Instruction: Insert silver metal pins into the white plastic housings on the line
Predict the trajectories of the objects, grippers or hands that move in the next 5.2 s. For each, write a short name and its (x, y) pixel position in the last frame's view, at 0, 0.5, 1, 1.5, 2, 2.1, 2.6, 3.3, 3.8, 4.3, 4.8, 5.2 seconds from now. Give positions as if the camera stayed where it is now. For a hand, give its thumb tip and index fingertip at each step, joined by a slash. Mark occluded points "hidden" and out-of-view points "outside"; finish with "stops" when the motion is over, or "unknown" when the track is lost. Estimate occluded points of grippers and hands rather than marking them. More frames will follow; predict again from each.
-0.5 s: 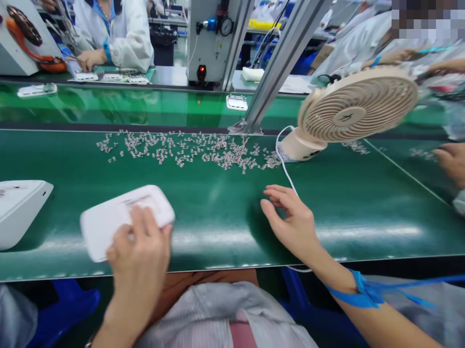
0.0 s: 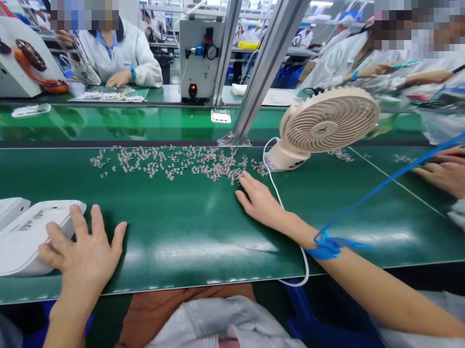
white plastic housing: (38, 237) (78, 197) stops
small silver metal pin: hidden hidden hidden (240, 155) (253, 167) (255, 171) (242, 188) (241, 172) (258, 169) (278, 190) (273, 190) (276, 200)
left hand: (121, 224)/(97, 204) (166, 178)/(152, 160) (212, 158)/(213, 157) (233, 148)/(238, 151) (249, 166)/(252, 169) (252, 169)/(253, 172) (224, 152)/(222, 151) (221, 158)/(221, 154) (223, 157)/(222, 158) (258, 199)/(256, 195) (293, 223)/(279, 215) (266, 198)/(259, 187)
right hand: (238, 190)/(236, 181) (264, 162)/(254, 163) (248, 171)/(243, 167) (251, 165)/(242, 169) (257, 164)/(254, 172) (259, 162)/(255, 173) (245, 189)/(241, 191) (244, 179)/(235, 173) (259, 171)/(255, 174) (279, 194)/(282, 195) (283, 197)/(284, 199) (285, 202)/(285, 205)

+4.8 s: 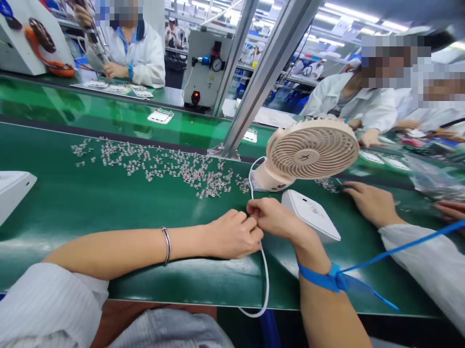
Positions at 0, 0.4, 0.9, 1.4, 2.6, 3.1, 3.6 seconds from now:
white plastic housing: (312, 215) (312, 215) (285, 210) (299, 221) hidden hidden (174, 233)
small silver metal pin: (248, 209) (249, 219) (270, 211) (310, 184) (285, 177) (268, 197) (241, 236)
left hand: (260, 246)/(250, 235) (241, 216)/(238, 203) (269, 201)/(287, 195) (291, 222)/(303, 210) unknown
right hand: (257, 218)/(257, 220) (257, 223)/(257, 226) (268, 216)/(272, 217) (334, 190)/(334, 187) (283, 178)/(287, 176) (266, 196)/(269, 197) (243, 241)/(242, 246)

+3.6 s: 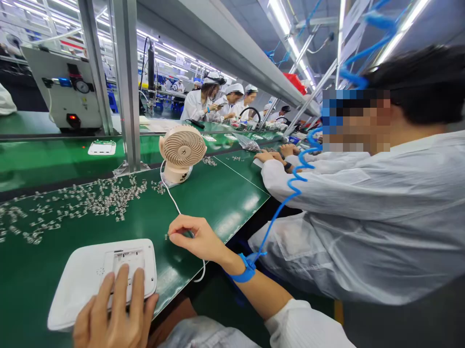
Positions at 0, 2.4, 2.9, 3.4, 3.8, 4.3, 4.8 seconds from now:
white plastic housing: (104, 280) (113, 287) (113, 289) (116, 300) (118, 303) (119, 305) (75, 326)
right hand: (170, 238)/(172, 242) (152, 265)/(145, 266) (152, 267)/(144, 267) (156, 267)/(144, 269) (161, 266)/(147, 268) (156, 269)/(145, 273) (146, 248)/(149, 246)

